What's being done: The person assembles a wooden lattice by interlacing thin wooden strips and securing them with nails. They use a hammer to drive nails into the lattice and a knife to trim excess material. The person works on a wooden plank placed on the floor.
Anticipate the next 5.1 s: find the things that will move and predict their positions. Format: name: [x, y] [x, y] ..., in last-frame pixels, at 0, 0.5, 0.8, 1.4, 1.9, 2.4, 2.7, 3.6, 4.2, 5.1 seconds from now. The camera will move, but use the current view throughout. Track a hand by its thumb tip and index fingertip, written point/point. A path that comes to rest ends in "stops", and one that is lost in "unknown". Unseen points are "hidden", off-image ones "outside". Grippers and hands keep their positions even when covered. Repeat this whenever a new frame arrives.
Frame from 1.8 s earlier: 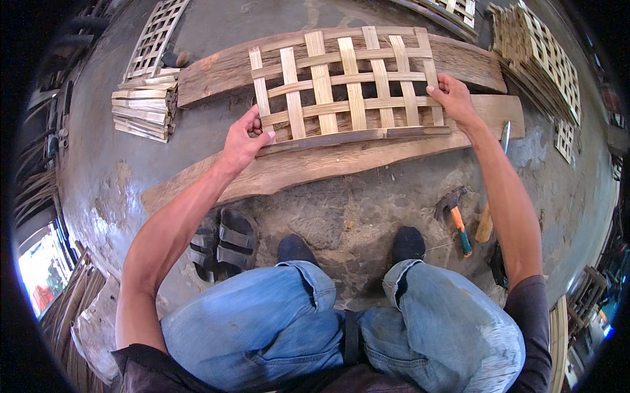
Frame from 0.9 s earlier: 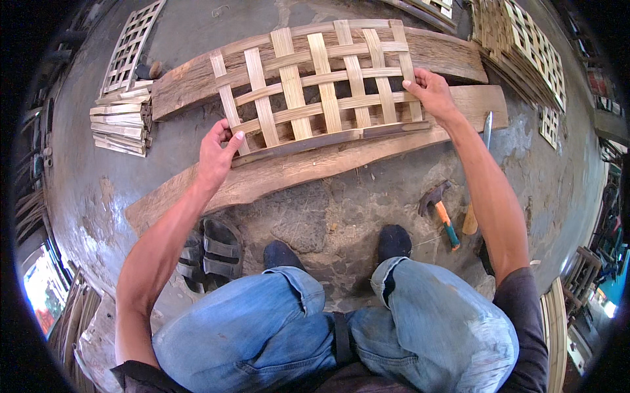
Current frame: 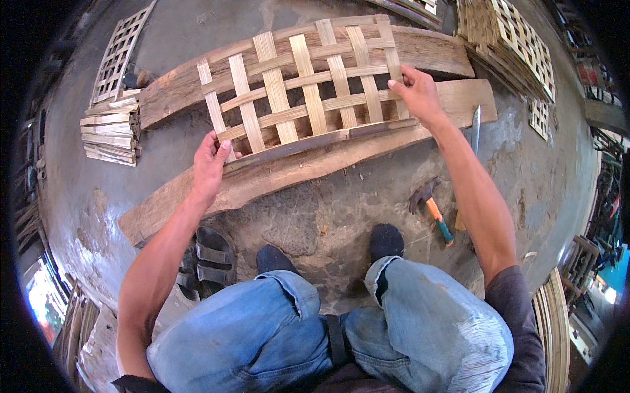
woven bamboo lattice panel: [307, 86] [305, 78] [326, 35] [358, 135] [355, 149] [361, 153] stops
claw hammer with orange and green handle: [432, 207] [432, 207] [432, 207] [432, 207] [432, 207] [432, 207] [431, 212] [475, 117] [467, 98] [469, 113]
left hand: [229, 139]/[229, 131] [193, 116]/[200, 105] [169, 84]/[173, 72] [232, 140]/[238, 116] [247, 149]/[247, 137] [390, 88]/[388, 80] [408, 100]/[405, 93] [409, 102]/[400, 95] stops
right hand: [390, 84]/[392, 73] [393, 76]/[389, 68] [444, 36]/[437, 27] [443, 128]/[448, 123] [429, 145]/[434, 141] [437, 174]/[441, 171] [429, 226]/[437, 213] [476, 123]/[477, 127] [471, 102]/[475, 109] [461, 123]/[463, 126]

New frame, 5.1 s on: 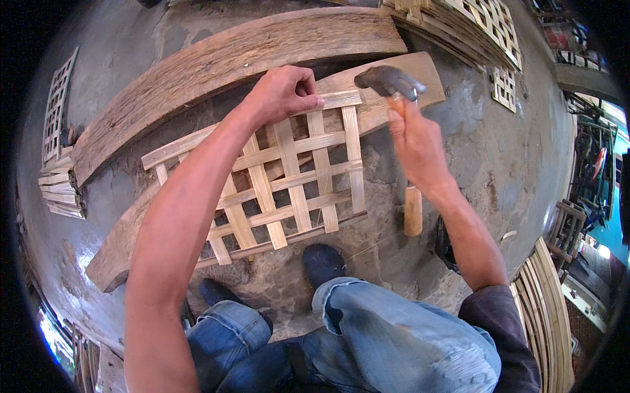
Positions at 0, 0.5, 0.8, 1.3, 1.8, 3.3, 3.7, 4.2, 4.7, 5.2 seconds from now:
claw hammer with orange and green handle: [396, 100] [384, 107] [396, 104] [384, 109] [368, 110] [306, 104] [318, 108] [293, 125] [234, 138] [237, 140]
left hand: [319, 102]/[305, 97] [321, 102]/[305, 97] [320, 100]/[302, 96] [318, 98]/[300, 93] [259, 111]/[253, 106] [267, 110]/[257, 105] [268, 108]/[256, 103] [192, 128]/[190, 123] [208, 135]/[205, 128] [212, 136]/[207, 131]
right hand: [386, 115]/[393, 118] [388, 112]/[398, 117] [393, 115]/[400, 118] [378, 118]/[386, 119] [367, 117]/[377, 119] [314, 120]/[331, 116] [324, 117]/[340, 115] [305, 131]/[318, 122] [253, 139]/[262, 124] [260, 141]/[271, 126]

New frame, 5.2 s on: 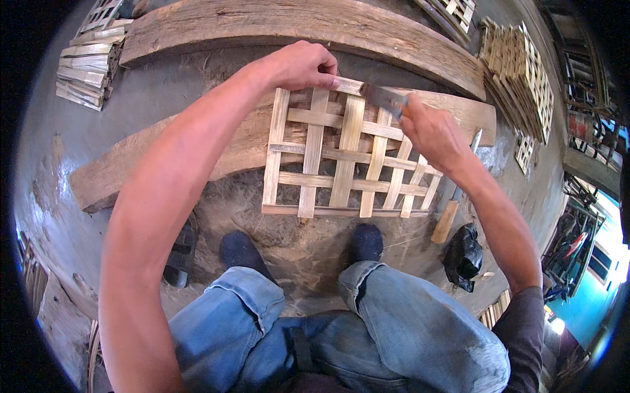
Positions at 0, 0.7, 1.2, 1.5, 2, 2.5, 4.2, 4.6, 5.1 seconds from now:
woven bamboo lattice panel: [362, 153] [360, 151] [363, 152] [360, 154] [362, 153] [364, 153] [415, 150] stops
claw hammer with orange and green handle: [398, 106] [386, 91] [394, 99] [386, 97] [396, 93] [457, 156] [392, 98] [376, 81] [391, 93]
right hand: [398, 116]/[409, 110] [395, 95]/[409, 95] [396, 102]/[409, 104] [390, 104]/[402, 103] [392, 101]/[403, 101] [438, 149]/[443, 153] [393, 107]/[407, 105] [387, 95]/[404, 93] [391, 104]/[404, 107]

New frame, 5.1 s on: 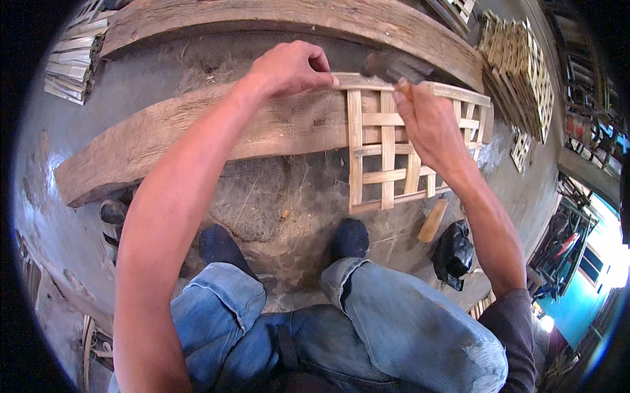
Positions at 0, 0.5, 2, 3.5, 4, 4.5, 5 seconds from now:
woven bamboo lattice panel: [413, 145] [411, 146] [383, 122] [466, 31] [399, 29] [390, 36] [350, 58]
claw hammer with orange and green handle: [402, 83] [395, 84] [394, 232] [397, 243] stops
left hand: [332, 84]/[320, 74] [329, 83]/[315, 72] [316, 79]/[322, 58] [404, 13]/[389, 10] [276, 39]/[280, 41] [261, 49]/[262, 58] [253, 115]/[242, 129]
right hand: [396, 95]/[409, 100] [385, 94]/[399, 97] [397, 229]/[408, 223] [595, 173]/[583, 150] [480, 169]/[471, 160] [475, 147]/[469, 139] [449, 128]/[442, 126]

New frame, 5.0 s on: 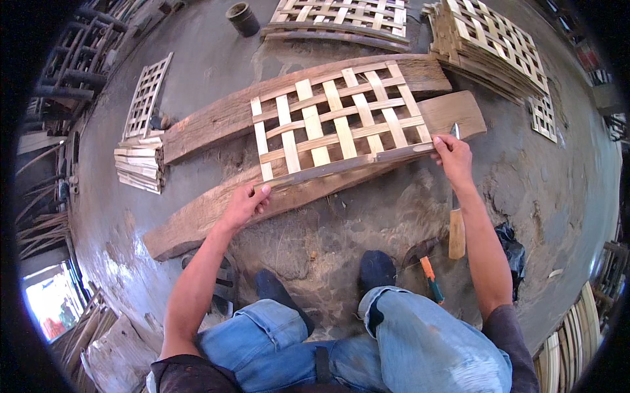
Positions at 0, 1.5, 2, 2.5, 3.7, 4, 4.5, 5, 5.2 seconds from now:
woven bamboo lattice panel: [340, 120] [361, 127] [361, 127] [361, 127] [345, 97] [352, 123] [339, 132] [330, 123] [329, 125]
left hand: [269, 187]/[269, 198] [165, 174]/[162, 185] [148, 185]/[148, 185] [169, 165]/[162, 155] [190, 13]/outside [249, 59]/[271, 70] [251, 128]/[266, 130] [265, 136]/[258, 130] [257, 148]/[252, 135]
right hand: [436, 139]/[433, 139] [390, 267]/[386, 261] [391, 266]/[387, 262] [423, 179]/[420, 186] [436, 48]/[423, 54] [347, 14]/[359, 38] [444, 156]/[437, 154] [411, 142]/[414, 126] [419, 140]/[423, 126]

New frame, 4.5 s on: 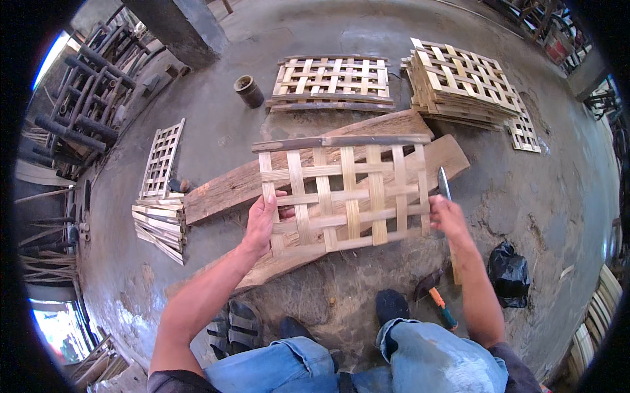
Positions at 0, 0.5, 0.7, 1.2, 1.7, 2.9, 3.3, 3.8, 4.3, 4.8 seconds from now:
thin bamboo strip: hidden hidden hidden hidden [155, 241] [273, 191] [324, 247] [343, 299] [334, 267] [333, 252]
left hand: [272, 194]/[283, 195] [281, 200]/[274, 195] [275, 211]/[268, 200] [180, 253]/[178, 251] [178, 253]/[173, 255] [315, 259]/[317, 250] [225, 243]/[235, 237] [261, 270]/[258, 257] [268, 279]/[272, 286] [260, 265]/[262, 265]
right hand: [436, 198]/[430, 198] [407, 191]/[407, 177] [413, 188]/[415, 175] [390, 299]/[389, 296] [398, 296]/[400, 294] [354, 265]/[351, 254] [410, 244]/[405, 240] [404, 242]/[401, 245] [406, 231]/[404, 238] [405, 226]/[404, 231]

